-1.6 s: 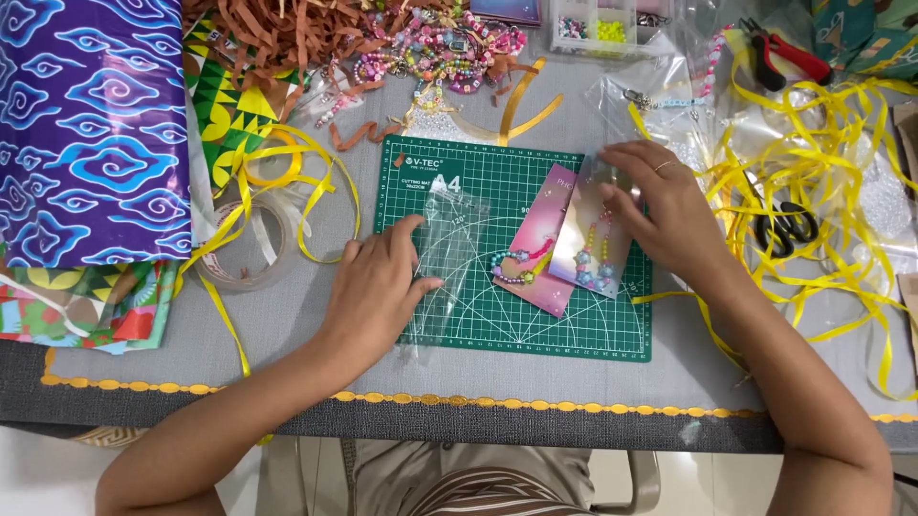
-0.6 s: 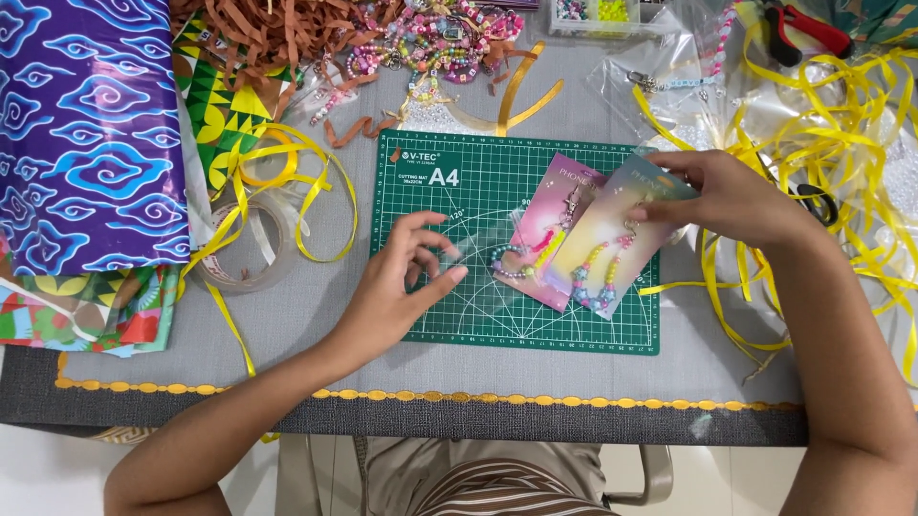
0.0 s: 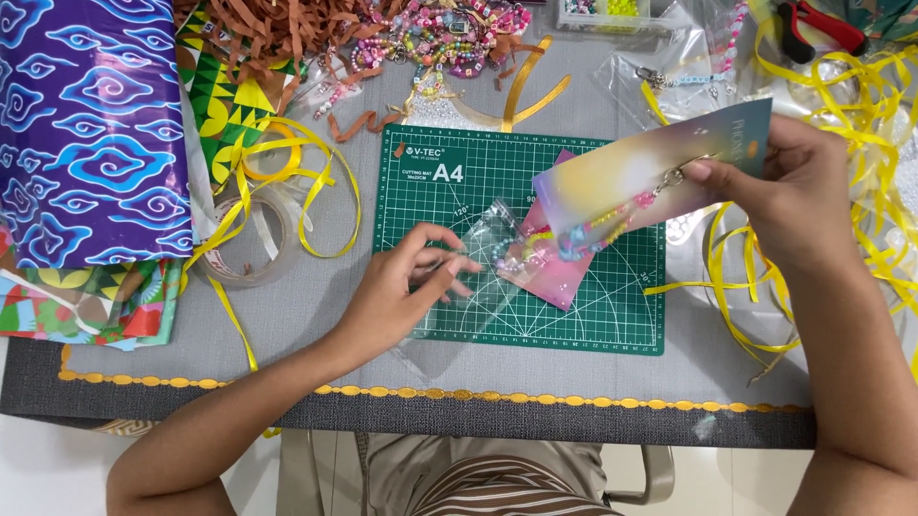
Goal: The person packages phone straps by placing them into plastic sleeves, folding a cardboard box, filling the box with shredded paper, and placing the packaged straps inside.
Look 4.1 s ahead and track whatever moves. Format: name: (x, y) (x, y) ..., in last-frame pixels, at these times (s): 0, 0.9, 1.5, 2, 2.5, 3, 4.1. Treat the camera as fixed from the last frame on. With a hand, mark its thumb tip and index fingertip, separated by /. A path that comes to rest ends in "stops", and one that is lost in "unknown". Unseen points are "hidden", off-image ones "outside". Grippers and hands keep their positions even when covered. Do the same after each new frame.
yellow-blue card with beaded phone strap: (653, 175) (591, 198) (585, 209) (584, 210) (572, 237) (537, 301) (492, 312)
clear plastic sleeve: (462, 280) (456, 303) (465, 317) (464, 314) (456, 329) (449, 376) (464, 358)
left hand: (459, 266)/(459, 255) (454, 274)/(458, 241) (455, 272)/(460, 239) (452, 270)/(455, 237) (465, 284)/(471, 234) (488, 327)/(501, 301) (477, 298)/(485, 270)
right hand: (687, 171)/(706, 142) (624, 196)/(638, 178) (618, 203)/(625, 183) (617, 202)/(622, 189) (603, 229)/(616, 221) (559, 294)/(554, 257) (554, 289)/(560, 242)

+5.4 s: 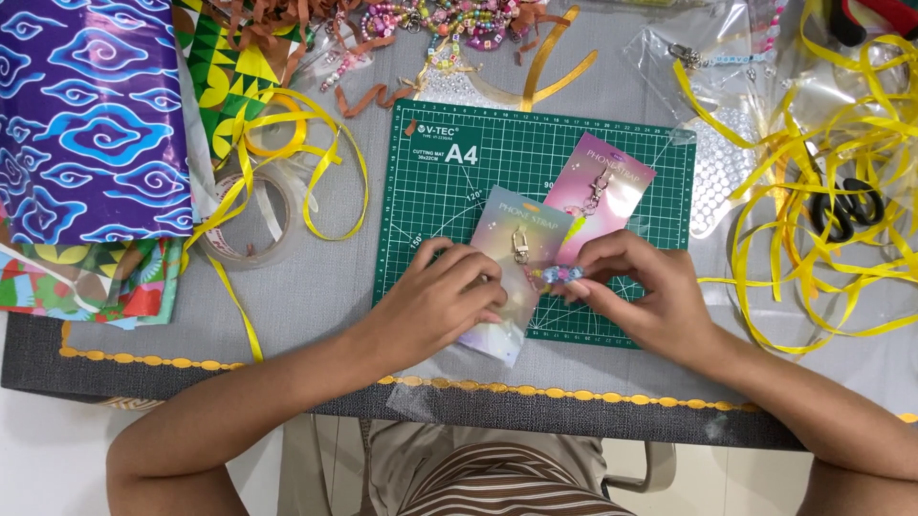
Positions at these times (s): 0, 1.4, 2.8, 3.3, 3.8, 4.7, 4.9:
yellow-blue card with beaded phone strap: (509, 272) (497, 326) (477, 337) (456, 357) (536, 351) (632, 232) (610, 171)
clear plastic sleeve: (462, 351) (480, 353) (472, 344) (456, 358) (536, 351) (632, 227) (609, 171)
left hand: (501, 318)/(499, 295) (506, 340)/(504, 329) (476, 273)/(495, 281) (490, 290)/(515, 307) (479, 330)/(511, 323) (618, 256)/(595, 180) (637, 203)/(653, 124)
right hand: (570, 289)/(572, 269) (562, 286)/(540, 263) (561, 292)/(557, 288) (547, 355)/(523, 349) (596, 369)/(558, 328) (710, 268)/(700, 210) (724, 191)/(719, 165)

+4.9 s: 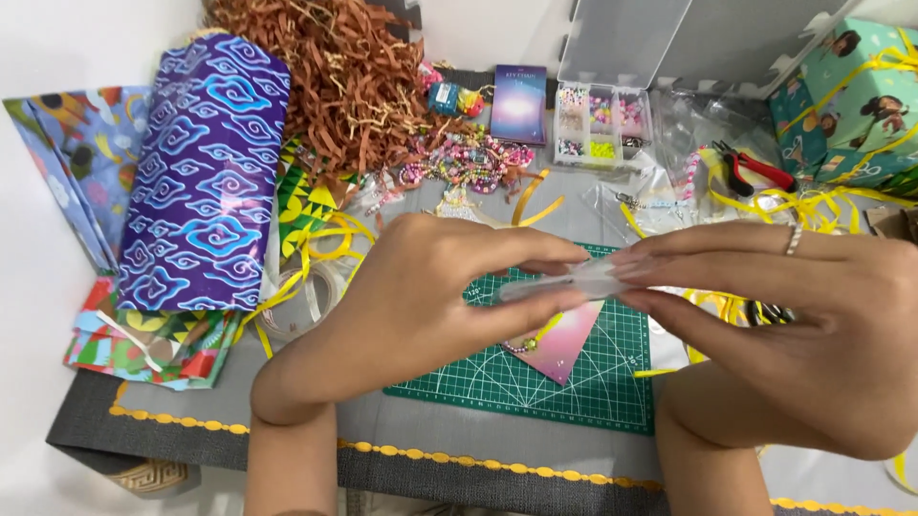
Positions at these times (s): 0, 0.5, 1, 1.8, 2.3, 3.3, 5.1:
yellow-blue card with beaded phone strap: (567, 284) (551, 308) (580, 292) (613, 326) (457, 311) stops
clear plastic sleeve: (567, 284) (551, 304) (578, 290) (611, 323) (462, 307) stops
clear plastic pack of sleeves: (703, 136) (703, 136) (703, 136) (703, 136) (703, 136) (703, 136) (752, 151)
left hand: (577, 299)/(584, 260) (551, 284)/(564, 263) (545, 264)/(557, 244) (549, 326)/(571, 319) (460, 264)/(476, 246) (475, 260)/(478, 223) (470, 255)/(476, 218)
right hand: (633, 297)/(625, 282) (631, 310)/(695, 214) (698, 237)/(690, 207) (780, 384)/(668, 321) (613, 242)/(600, 252) (678, 158)/(689, 149) (668, 117)/(679, 121)

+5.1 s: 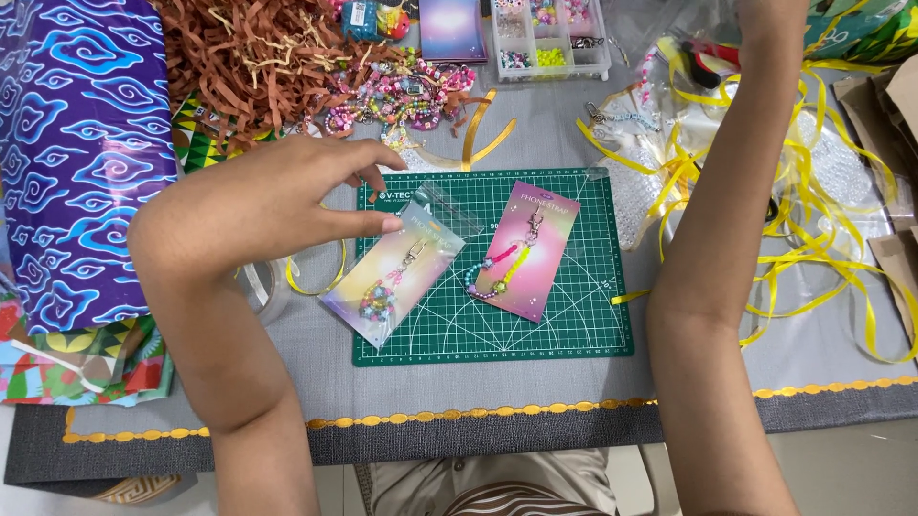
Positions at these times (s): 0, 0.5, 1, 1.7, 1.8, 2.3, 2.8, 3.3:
clear plastic sleeve: hidden hidden hidden (408, 142) (396, 147) (483, 172) (394, 166) (332, 156)
clear plastic pack of sleeves: (696, 50) (718, 27) (649, 79) (438, 161) (466, 157) (574, 157) (706, 88) (653, 76)
left hand: (389, 229)/(391, 183) (393, 222)/(383, 189) (459, 114)/(461, 61) (396, 40)/(360, 106) (372, 36)/(349, 78) (445, 153)/(410, 193) (378, 113)/(382, 160) (327, 76)/(352, 74)
right hand: (607, 21)/(619, 24) (602, 70)/(613, 78) (538, 6)/(557, 40) (488, 71)/(511, 72) (490, 78)/(509, 80) (613, 122)/(585, 52) (806, 61)/(775, 52) (534, 183)/(551, 176)

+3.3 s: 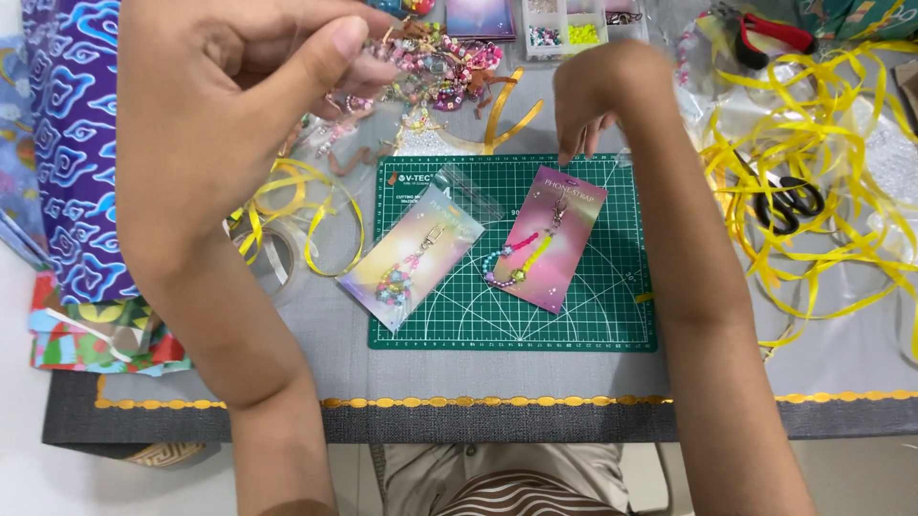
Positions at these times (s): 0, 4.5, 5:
pink card with beaded phone strap: (548, 238) hidden (538, 7)
clear plastic sleeve: (359, 107) (448, 99) (439, 112)
left hand: (356, 19)/(381, 21) (418, 32)/(438, 71) (431, 57)/(418, 120)

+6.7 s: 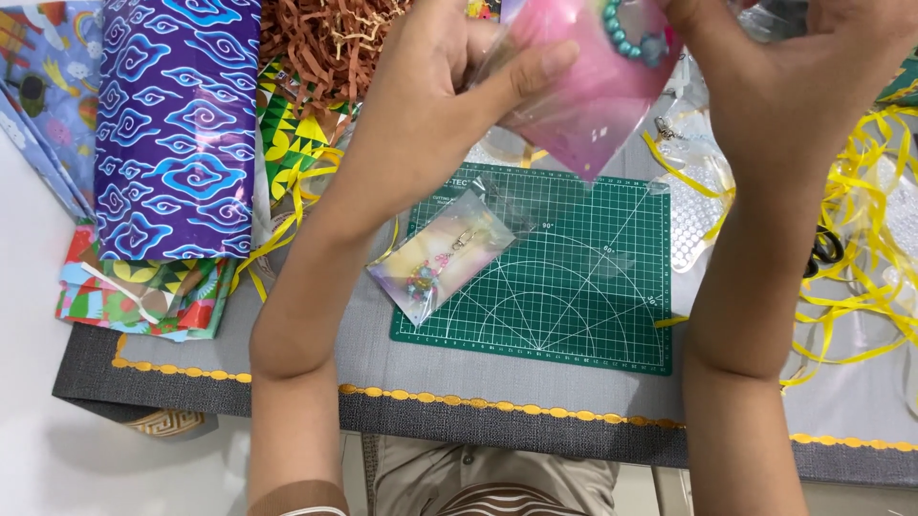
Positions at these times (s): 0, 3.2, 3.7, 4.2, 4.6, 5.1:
pink card with beaded phone strap: (588, 79) (613, 93) (584, 91) (556, 119) (550, 162) (582, 170)
clear plastic sleeve: (574, 93) (606, 102) (584, 95) (560, 112) (554, 155) (582, 167)
left hand: (569, 52)/(538, 17) (580, 96)/(571, 34) (560, 55)/outside (545, 42)/outside (531, 55)/(543, 63) (478, 111)/(535, 166)

